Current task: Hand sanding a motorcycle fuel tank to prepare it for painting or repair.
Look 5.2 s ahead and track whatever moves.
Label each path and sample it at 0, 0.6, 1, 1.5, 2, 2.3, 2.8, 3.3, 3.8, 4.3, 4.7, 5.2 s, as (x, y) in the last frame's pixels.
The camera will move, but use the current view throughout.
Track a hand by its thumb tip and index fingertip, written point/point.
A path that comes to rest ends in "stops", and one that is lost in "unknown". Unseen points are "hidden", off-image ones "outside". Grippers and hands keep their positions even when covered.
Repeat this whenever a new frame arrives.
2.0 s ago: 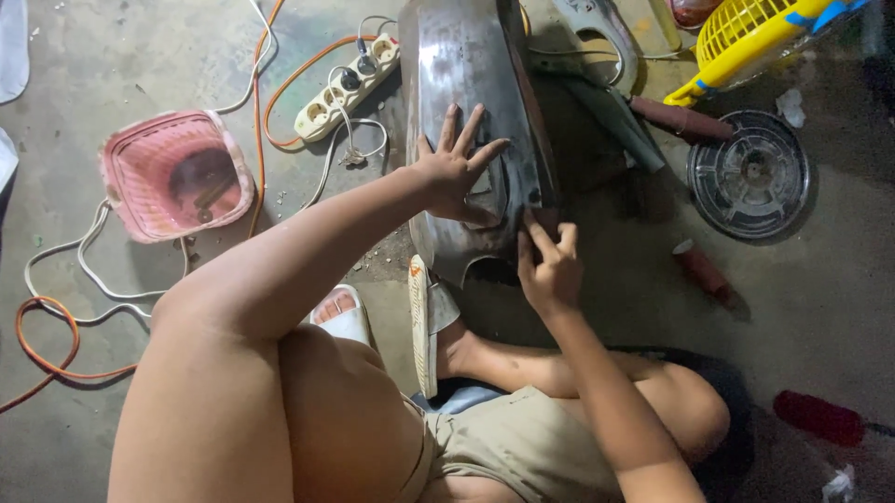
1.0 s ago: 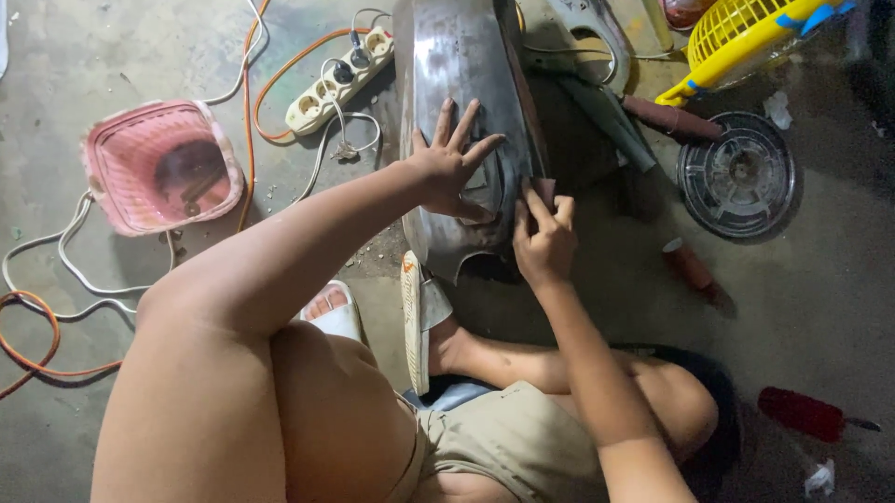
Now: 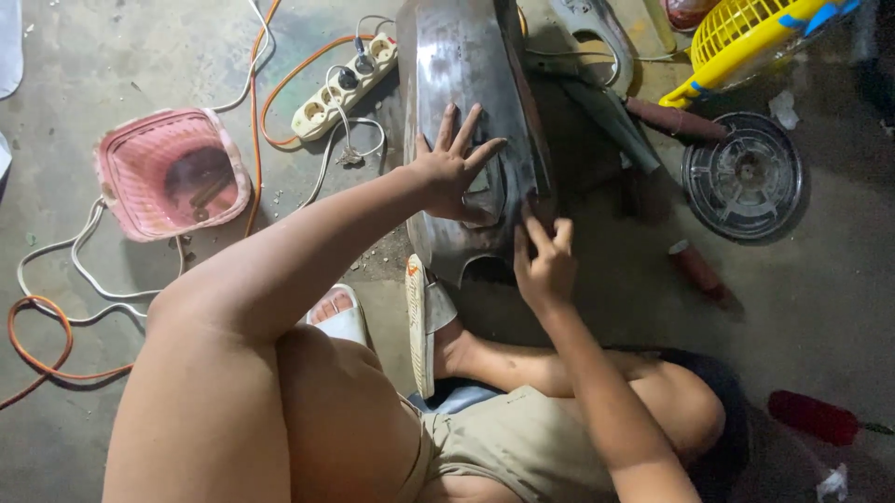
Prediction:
small reddish-brown sandpaper piece: (540, 211) (540, 208) (539, 213) (541, 200) (545, 192) (537, 219) (540, 202) (540, 194) (541, 204) (543, 219) (545, 184) (547, 197)
right hand: (519, 232)/(522, 213) (521, 230)/(521, 209) (519, 233)/(520, 215) (521, 218)/(525, 199) (524, 208)/(528, 185) (518, 237)/(520, 217) (521, 218)/(522, 202) (521, 213)/(523, 190) (522, 223)/(523, 200) (525, 235)/(528, 216) (524, 203)/(532, 182) (528, 212)/(532, 196)

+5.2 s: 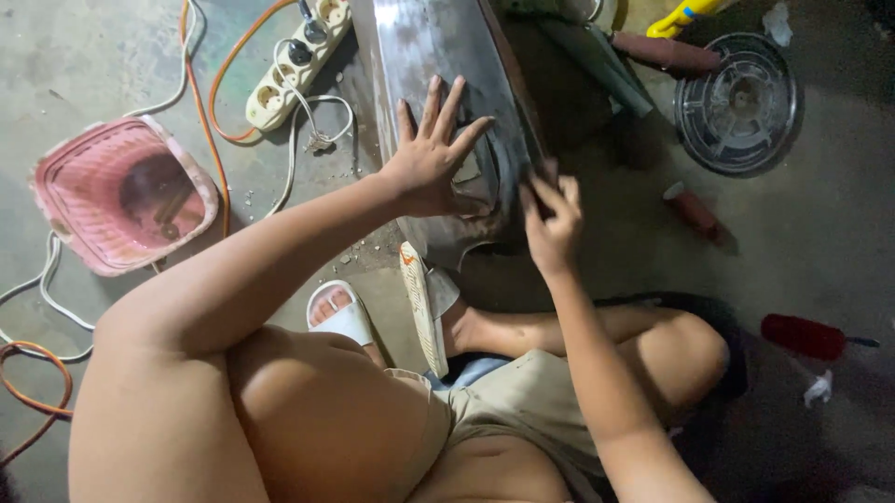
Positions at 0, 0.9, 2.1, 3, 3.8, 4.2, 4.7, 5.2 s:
small reddish-brown sandpaper piece: (544, 172) (541, 196) (543, 176) (544, 190) (543, 205) (542, 206) (540, 187) (541, 178)
right hand: (525, 190)/(529, 173) (522, 210)/(530, 193) (523, 191)/(526, 173) (522, 210)/(527, 193) (523, 221)/(527, 200) (524, 220)/(524, 205) (520, 205)/(523, 193) (522, 190)/(525, 177)

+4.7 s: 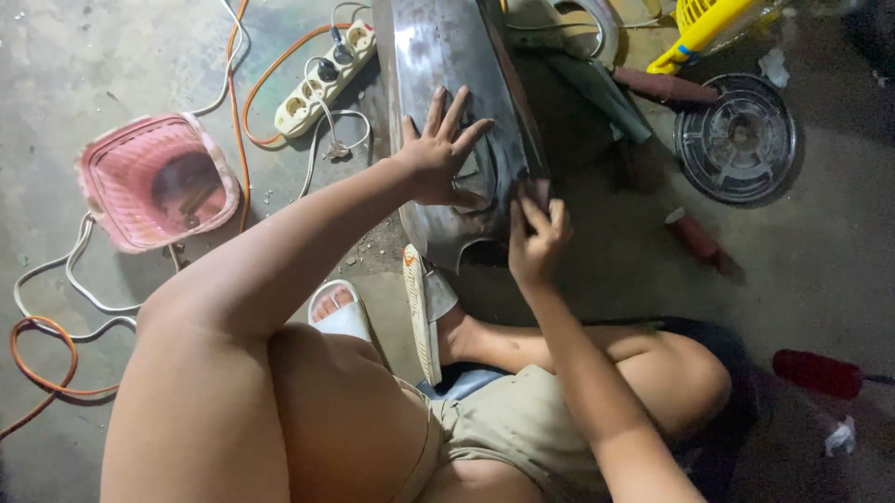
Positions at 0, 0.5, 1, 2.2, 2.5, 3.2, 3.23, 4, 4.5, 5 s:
small reddish-brown sandpaper piece: (536, 190) (537, 181) (528, 218) (531, 200) (528, 212) (531, 202) (531, 210) (529, 207) (529, 203) (533, 181)
right hand: (515, 205)/(519, 195) (518, 192)/(522, 180) (508, 228)/(513, 217) (511, 211)/(517, 201) (510, 221)/(513, 211) (512, 215)/(516, 206) (512, 217)/(516, 207) (508, 215)/(512, 207) (507, 213)/(514, 204) (517, 188)/(519, 182)

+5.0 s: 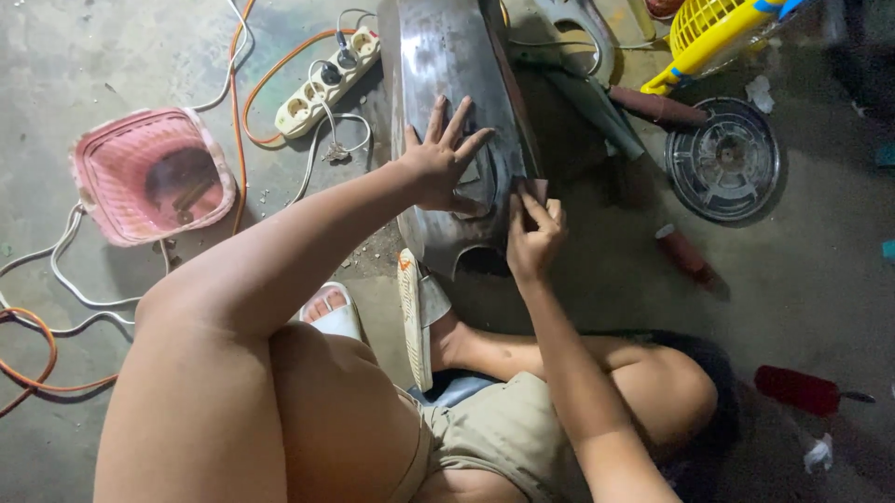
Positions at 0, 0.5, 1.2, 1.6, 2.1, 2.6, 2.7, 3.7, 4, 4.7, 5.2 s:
small reddish-brown sandpaper piece: (531, 191) (530, 201) (534, 198) (536, 200) (527, 216) (528, 209) (533, 196) (532, 203) (532, 205) (526, 205) (532, 196)
right hand: (515, 198)/(517, 191) (509, 209)/(512, 205) (514, 205)/(515, 200) (515, 206)/(518, 198) (508, 222)/(506, 219) (507, 218)/(512, 211) (512, 207)/(514, 199) (514, 216)/(518, 205) (514, 218)/(519, 210) (506, 217)/(509, 204) (512, 206)/(517, 198)

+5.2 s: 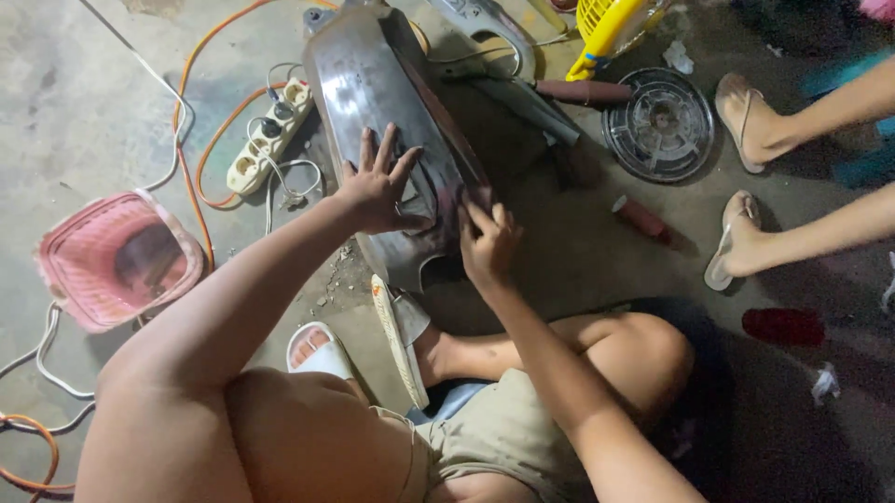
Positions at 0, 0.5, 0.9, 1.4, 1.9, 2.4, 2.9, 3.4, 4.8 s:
small reddish-brown sandpaper piece: (478, 200) (475, 220) (476, 219) (476, 199) (475, 221) (481, 187) (480, 193) (480, 181) (479, 174)
right hand: (462, 213)/(465, 205) (459, 233)/(460, 221) (458, 232)/(460, 223) (460, 212)/(461, 200) (457, 234)/(459, 226) (463, 201)/(465, 188) (469, 208)/(471, 200) (467, 192)/(466, 181) (461, 186)/(465, 171)

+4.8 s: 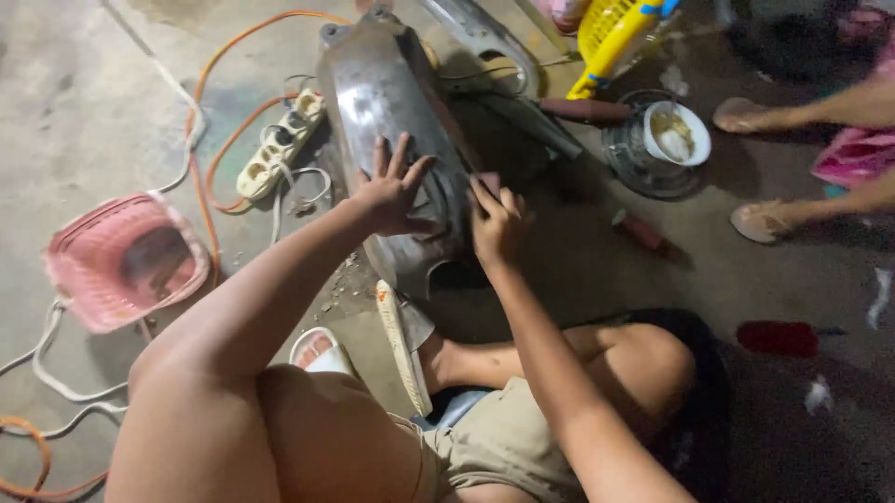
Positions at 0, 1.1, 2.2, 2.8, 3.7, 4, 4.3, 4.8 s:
small reddish-brown sandpaper piece: (485, 184) (498, 212) (507, 203) (497, 209) (489, 220) (482, 234) (484, 233) (495, 213)
right hand: (468, 196)/(472, 181) (481, 222)/(486, 206) (493, 211)/(495, 203) (486, 208)/(500, 190) (473, 223)/(490, 203) (471, 236)/(488, 217) (470, 235)/(487, 215) (483, 213)/(498, 194)

